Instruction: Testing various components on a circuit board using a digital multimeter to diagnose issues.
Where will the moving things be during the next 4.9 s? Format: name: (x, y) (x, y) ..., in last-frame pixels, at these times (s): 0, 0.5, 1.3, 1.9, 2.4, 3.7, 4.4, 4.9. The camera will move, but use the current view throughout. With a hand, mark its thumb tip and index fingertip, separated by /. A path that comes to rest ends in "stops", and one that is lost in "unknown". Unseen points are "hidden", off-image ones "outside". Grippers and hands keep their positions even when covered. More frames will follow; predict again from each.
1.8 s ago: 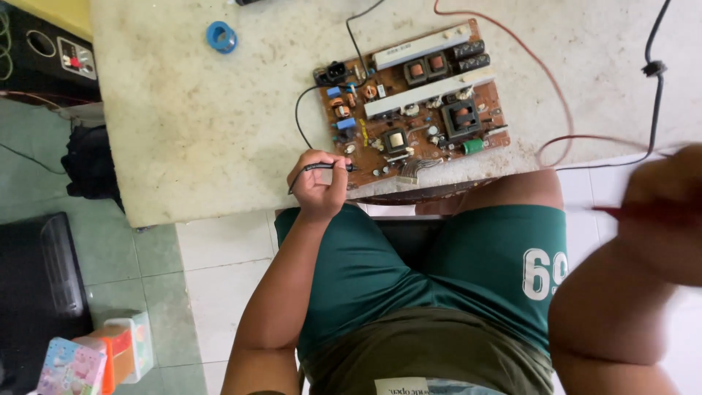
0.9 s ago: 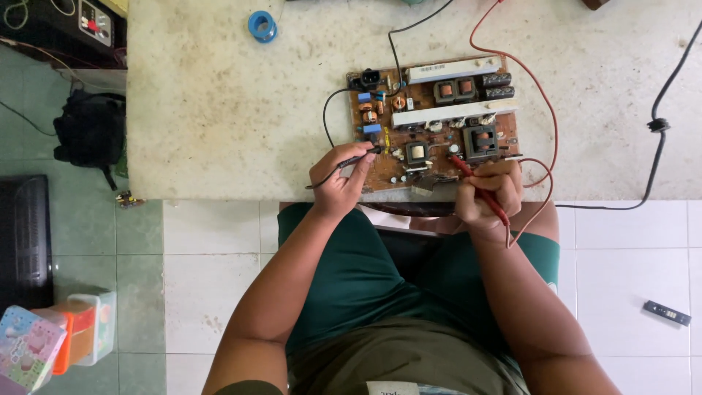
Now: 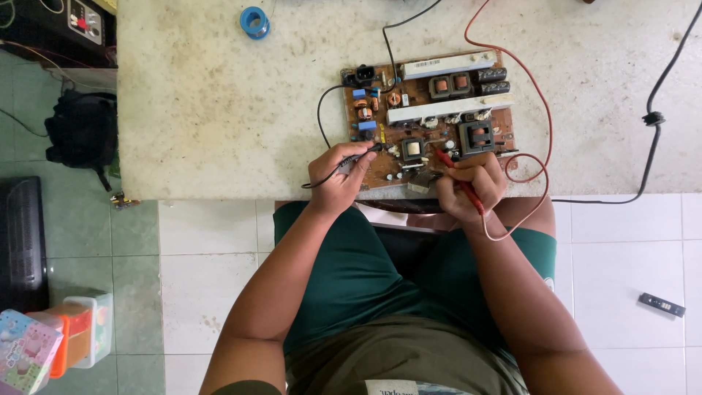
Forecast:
black multimeter probe: (362, 155) (363, 153) (362, 150) (363, 148) (364, 148) (360, 162) (358, 175) (359, 173)
red multimeter probe: (463, 182) (461, 181) (462, 181) (462, 181) (462, 181) (494, 182) stops
left hand: (376, 151)/(370, 150) (379, 149)/(373, 150) (376, 146)/(372, 146) (376, 145)/(371, 144) (378, 146)/(373, 145) (370, 162)/(359, 160) (368, 170)/(362, 169) (369, 169)/(362, 170)
right hand: (454, 170)/(451, 174) (454, 168)/(450, 172) (453, 167)/(451, 172) (454, 167)/(451, 172) (454, 168)/(451, 171) (479, 163)/(487, 181) stops

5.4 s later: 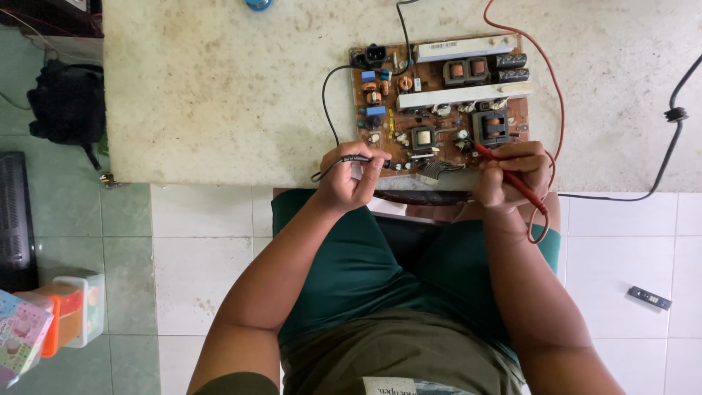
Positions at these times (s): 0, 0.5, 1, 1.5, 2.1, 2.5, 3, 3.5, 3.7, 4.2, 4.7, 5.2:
black multimeter probe: (367, 160) (368, 159) (368, 158) (368, 157) (368, 157) (368, 156) (369, 158) (370, 157) (369, 157) (370, 157) (369, 155) (340, 136)
red multimeter probe: (510, 177) (510, 176) (510, 176) (510, 189) (478, 160) (473, 160) stops
left hand: (379, 157)/(370, 157) (380, 156)/(372, 157) (380, 155)/(373, 155) (381, 153)/(372, 154) (381, 154)/(371, 154) (381, 154)/(372, 154) (380, 154)/(373, 154) (382, 154)/(374, 155) (382, 154)/(373, 154) (382, 153)/(373, 154) (381, 153)/(372, 154) (347, 132)/(340, 132)
right hand: (495, 155)/(506, 174) (494, 154)/(506, 174) (493, 155)/(505, 173) (489, 165)/(499, 183) (447, 161)/(465, 165) (441, 163)/(455, 165) stops

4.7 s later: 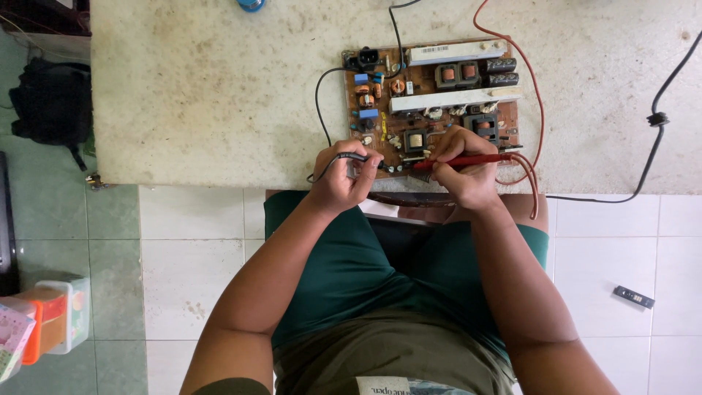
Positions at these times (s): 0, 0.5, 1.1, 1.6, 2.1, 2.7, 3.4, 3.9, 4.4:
black multimeter probe: (362, 158) (333, 138) (356, 143) stops
red multimeter probe: (463, 161) (463, 160) (462, 159) (462, 160) (462, 159) (463, 159) (463, 159) (464, 158) (496, 111)
left hand: (374, 156)/(365, 156) (340, 135)/(333, 134) (375, 141)/(369, 140) (373, 139)/(369, 140) (376, 138)/(371, 139) (375, 137)/(371, 138) (376, 136)/(372, 137) (379, 136)/(373, 136) (374, 143)/(369, 135)
right hand: (433, 165)/(444, 166) (432, 163)/(445, 164) (435, 163)/(447, 164) (435, 162)/(446, 163) (434, 163)/(447, 164) (434, 161)/(445, 163) (435, 161)/(448, 163) (435, 158)/(448, 160) (462, 110)/(472, 110)

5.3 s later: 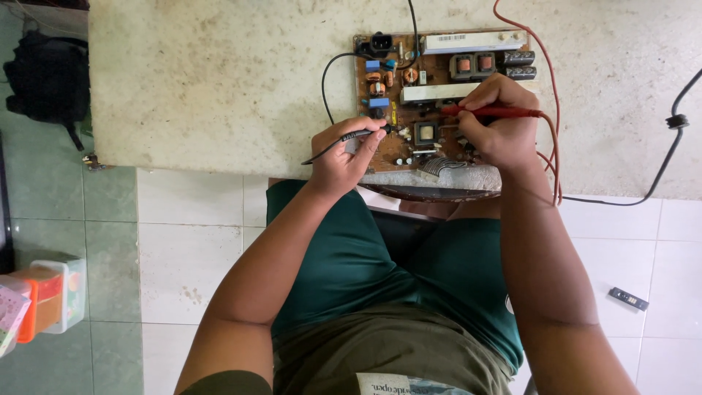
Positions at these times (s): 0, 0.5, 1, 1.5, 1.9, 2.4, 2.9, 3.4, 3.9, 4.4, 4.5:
black multimeter probe: (367, 132) (368, 132) (377, 116) (392, 114) (398, 118) stops
red multimeter probe: (490, 111) (489, 111) (516, 105) (528, 104) (526, 104) stops
left hand: (382, 135)/(379, 125) (382, 134)/(379, 126) (393, 120)/(390, 113) (414, 112)/(405, 116) (417, 114)/(409, 120) stops
right hand: (466, 111)/(471, 111) (466, 112)/(470, 111) (488, 108)/(499, 106) (496, 112)/(510, 106) (495, 112)/(507, 108) (496, 112)/(507, 107) (496, 113)/(507, 108) (498, 115)/(506, 113) (494, 114)/(501, 114) stops

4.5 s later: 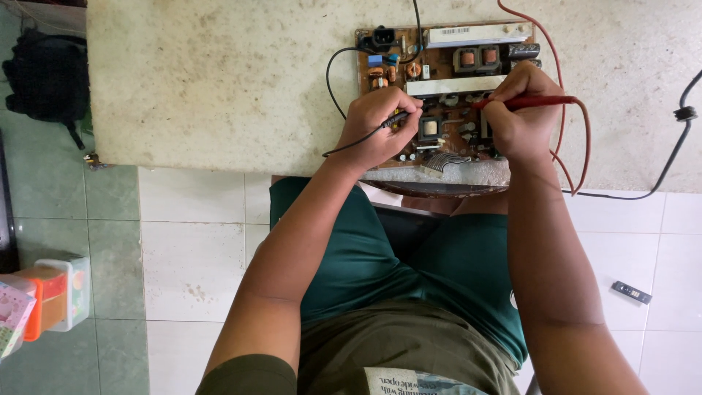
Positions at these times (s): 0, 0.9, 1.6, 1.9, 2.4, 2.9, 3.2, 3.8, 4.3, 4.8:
black multimeter probe: (403, 114) (401, 115) (401, 115) (402, 115) (403, 114) (402, 114) (399, 111) (358, 113) (362, 118) (362, 118)
left hand: (420, 111)/(413, 118) (420, 110)/(412, 117) (419, 110)/(412, 117) (420, 110)/(411, 118) (420, 110)/(410, 119) (420, 110)/(411, 120) (418, 109)/(410, 114) (376, 114)/(352, 108) (383, 118)/(362, 117) (382, 117)/(361, 117)

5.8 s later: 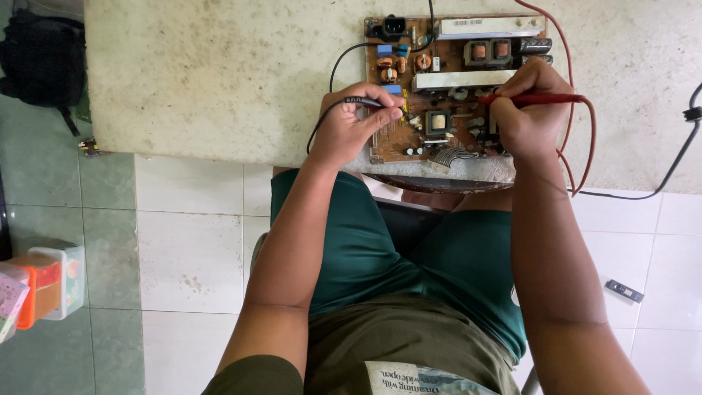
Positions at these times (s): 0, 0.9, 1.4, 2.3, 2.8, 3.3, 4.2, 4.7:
black multimeter probe: (373, 103) (343, 98) (348, 101) stops
red multimeter probe: (532, 99) (533, 100) (532, 101) (502, 103) (471, 112) (470, 115) (495, 111) (488, 114)
left hand: (399, 114)/(392, 106) (359, 97)/(346, 82) (365, 101)/(356, 95) (367, 103)/(361, 103) stops
right hand: (504, 103)/(512, 102) (507, 104)/(515, 103) (508, 105)/(514, 104) (468, 108)/(478, 102) (447, 116)/(449, 118) (447, 117)/(451, 119) (470, 119)/(474, 123) (465, 120)/(469, 122)

